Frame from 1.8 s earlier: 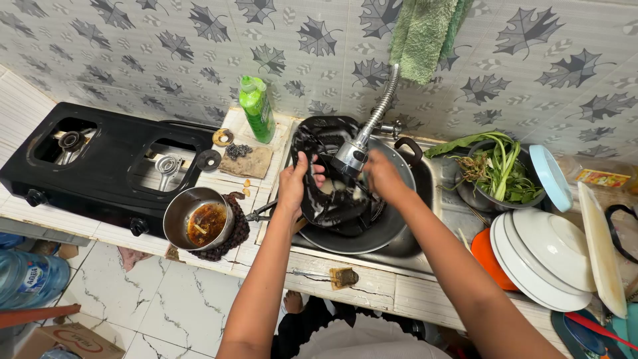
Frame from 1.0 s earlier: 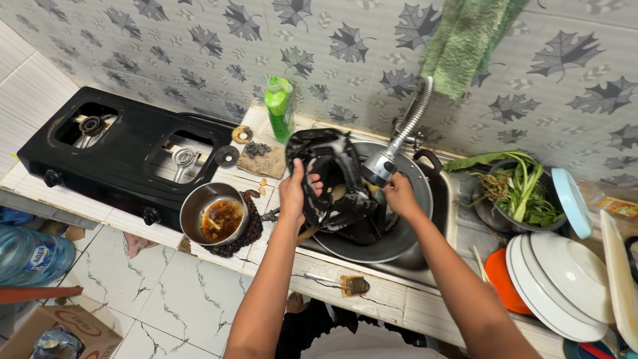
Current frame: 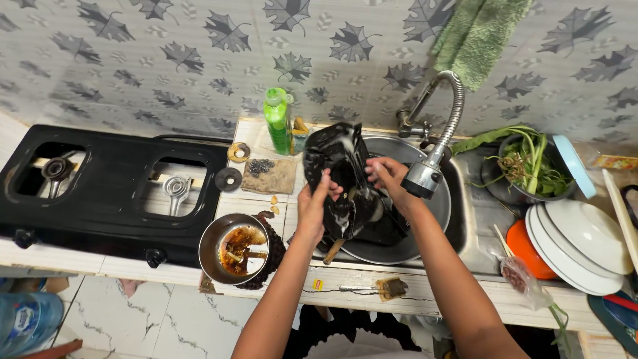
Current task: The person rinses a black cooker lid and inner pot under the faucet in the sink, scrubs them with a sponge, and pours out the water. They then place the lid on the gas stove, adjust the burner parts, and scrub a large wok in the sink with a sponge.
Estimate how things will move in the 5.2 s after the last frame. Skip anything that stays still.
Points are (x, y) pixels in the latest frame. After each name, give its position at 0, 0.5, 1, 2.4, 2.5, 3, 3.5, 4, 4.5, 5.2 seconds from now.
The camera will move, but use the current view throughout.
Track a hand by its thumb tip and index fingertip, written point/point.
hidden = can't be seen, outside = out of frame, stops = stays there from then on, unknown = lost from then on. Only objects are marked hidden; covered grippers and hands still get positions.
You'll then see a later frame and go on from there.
black square burner grate: (341, 179) (346, 166) (291, 161) (367, 171) (367, 168) (368, 170) (356, 158) (351, 155) (367, 173) (303, 200)
yellow and green sponge: (298, 134) (298, 134) hidden (387, 131) (376, 126) (376, 131) (375, 187) (398, 190) (410, 134) (333, 133)
left hand: (325, 176)/(330, 172) (351, 224)/(356, 176) (243, 161)/(261, 163) (346, 162)/(364, 175) (347, 156)/(364, 170) (348, 154)/(353, 170) (314, 161)/(341, 158) (313, 173)/(336, 173) (325, 172)/(335, 191) (257, 210)/(276, 225)
right hand: (376, 163)/(368, 162) (385, 153)/(364, 156) (346, 139)/(329, 146) (386, 126)/(389, 120) (381, 122)/(384, 116) (374, 138)/(367, 126) (382, 199)/(370, 192) (390, 191)/(392, 179) (403, 147)/(398, 138) (333, 131)/(331, 124)

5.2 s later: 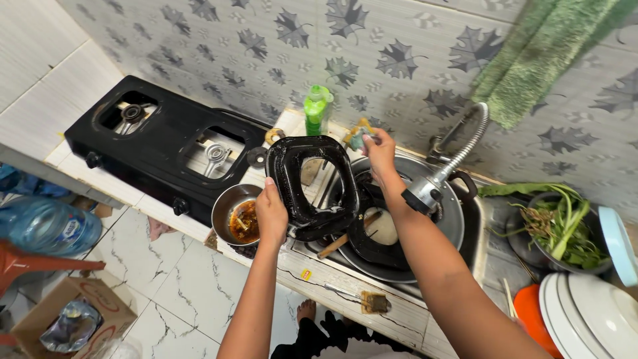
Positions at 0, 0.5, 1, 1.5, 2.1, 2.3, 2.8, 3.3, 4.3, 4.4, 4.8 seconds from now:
black square burner grate: (313, 186) (349, 192) (372, 199) (369, 201) (373, 203) (380, 208) (389, 215) (394, 192) (394, 216) (393, 216) (391, 207)
yellow and green sponge: (360, 135) (345, 142) stops
chrome flexible faucet sprayer: (424, 193) (424, 193) (436, 208) (427, 207) (427, 207) (433, 211) (403, 173) (418, 192) (409, 173) (400, 178) (412, 182)
left hand: (269, 180)/(282, 200) (305, 175)/(319, 194) (332, 183)/(342, 205) (326, 188)/(339, 207) (338, 191)/(349, 212) (346, 194)/(356, 214) (367, 194)/(376, 210) (380, 182)/(381, 180) (372, 194)/(385, 203) (368, 196)/(380, 199) (351, 194)/(365, 196)
right hand: (365, 137)/(366, 129) (485, 182)/(456, 166) (421, 221)/(452, 184) (436, 180)/(436, 181) (416, 221)/(420, 213) (420, 218)/(437, 201) (384, 180)/(411, 170) (405, 204)/(424, 186) (389, 185)/(411, 168) (388, 187)/(406, 170) (404, 191)/(420, 172)

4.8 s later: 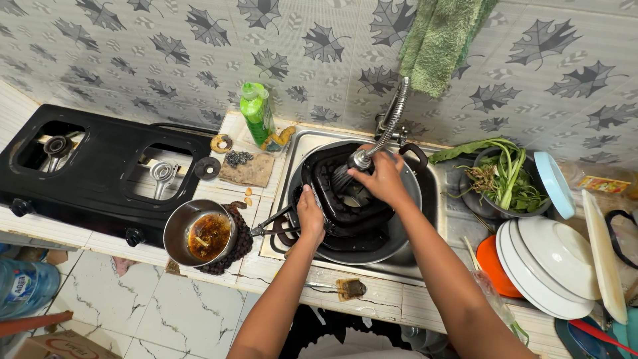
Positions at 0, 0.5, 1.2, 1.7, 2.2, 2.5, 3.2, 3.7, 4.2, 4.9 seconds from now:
black square burner grate: (347, 189) (352, 187) (342, 174) (346, 180) (326, 155) (342, 148) (341, 181) (338, 187) (337, 185) (337, 173)
chrome flexible faucet sprayer: (361, 160) (347, 149) (380, 162) (362, 167) (392, 161) (403, 163) (377, 172) (359, 174) (384, 174) (377, 171)
left hand: (306, 186)/(321, 184) (315, 181)/(330, 181) (309, 178)/(319, 174) (317, 177)/(325, 177) (321, 167)/(314, 161) (334, 178)/(332, 165) (340, 209)/(349, 204) (336, 210)/(345, 196) (353, 225)/(345, 195) (314, 194)/(307, 175)
right hand: (354, 171)/(366, 149) (334, 163)/(347, 141) (370, 178)/(380, 151) (353, 185)/(359, 160) (383, 177)/(389, 153) (394, 179)/(399, 153) (363, 187)/(369, 163) (352, 191)/(361, 165) (374, 195)/(383, 168) (371, 174)/(365, 175)

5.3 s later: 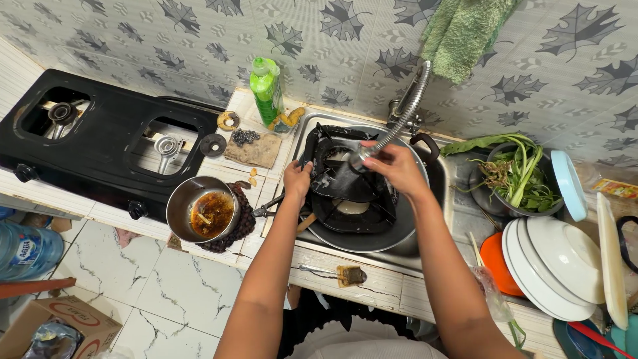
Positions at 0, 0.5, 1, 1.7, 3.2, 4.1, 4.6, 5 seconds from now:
black square burner grate: (341, 163) (338, 162) (346, 169) (339, 173) (346, 161) (348, 135) (337, 177) (339, 170)
chrome flexible faucet sprayer: (360, 158) (332, 152) (331, 144) (326, 126) (373, 169) (374, 159) (333, 139) (346, 175)
left hand: (312, 163)/(300, 161) (314, 160)/(311, 158) (316, 150)/(330, 156) (316, 161)/(323, 165) (328, 160)/(328, 156) (322, 167)/(330, 139) (314, 168)/(323, 169) (306, 161)/(317, 160)
right hand: (363, 162)/(361, 143) (343, 154)/(341, 137) (339, 150)/(339, 134) (335, 130)/(337, 119) (370, 169)/(370, 162) (368, 161)/(371, 153) (341, 141)/(344, 134) (354, 169)/(353, 160)

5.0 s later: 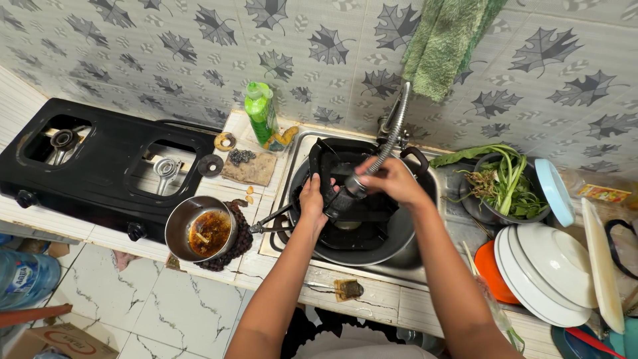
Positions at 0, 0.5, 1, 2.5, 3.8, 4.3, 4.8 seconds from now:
black square burner grate: (347, 182) (345, 185) (328, 139) (349, 185) (355, 179) (354, 180) (349, 177)
chrome flexible faucet sprayer: (355, 186) (356, 148) (383, 166) (351, 169) (376, 181) (403, 165) (392, 178)
left hand: (315, 174)/(325, 173) (314, 174)/(321, 172) (318, 141)/(314, 127) (365, 225)/(368, 195) (369, 208)/(361, 185) (363, 216)/(359, 193) (359, 215)/(356, 192)
right hand: (363, 181)/(361, 173) (356, 154)/(358, 147) (384, 164)/(385, 156) (363, 167)/(364, 162) (377, 177)/(377, 168) (398, 167)/(400, 160) (389, 175)/(391, 168)

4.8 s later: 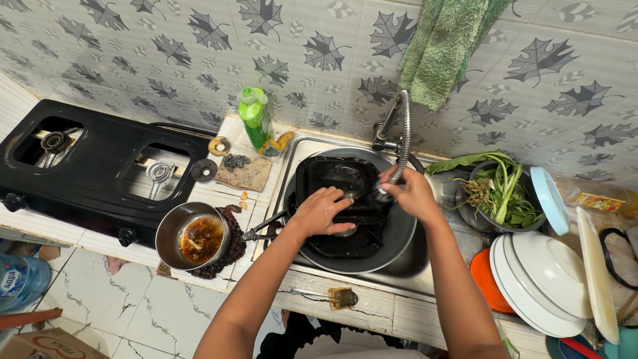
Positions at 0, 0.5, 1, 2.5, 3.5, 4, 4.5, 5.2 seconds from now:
black square burner grate: (341, 189) (344, 183) (329, 154) (452, 101) outside (626, 271) hidden hidden
yellow and green sponge: (277, 145) (277, 145) (277, 145) (277, 145) (277, 145) (277, 145) (277, 145) (355, 145)
chrome flexible faucet sprayer: (386, 188) (409, 174) (400, 187) stops
left hand: (353, 226)/(349, 202) (347, 213)/(340, 185) (323, 165)/(315, 156) (436, 147)/(403, 110) (472, 257)/(476, 242) (366, 207)/(363, 205) (302, 201)/(301, 196) (322, 220)/(304, 211)
right hand: (383, 186)/(385, 179) (401, 172)/(404, 166) (379, 185)/(377, 192) (441, 113)/(416, 106) (636, 297)/(637, 285) (427, 213)/(421, 217) (303, 165)/(305, 149) (369, 144)/(365, 144)

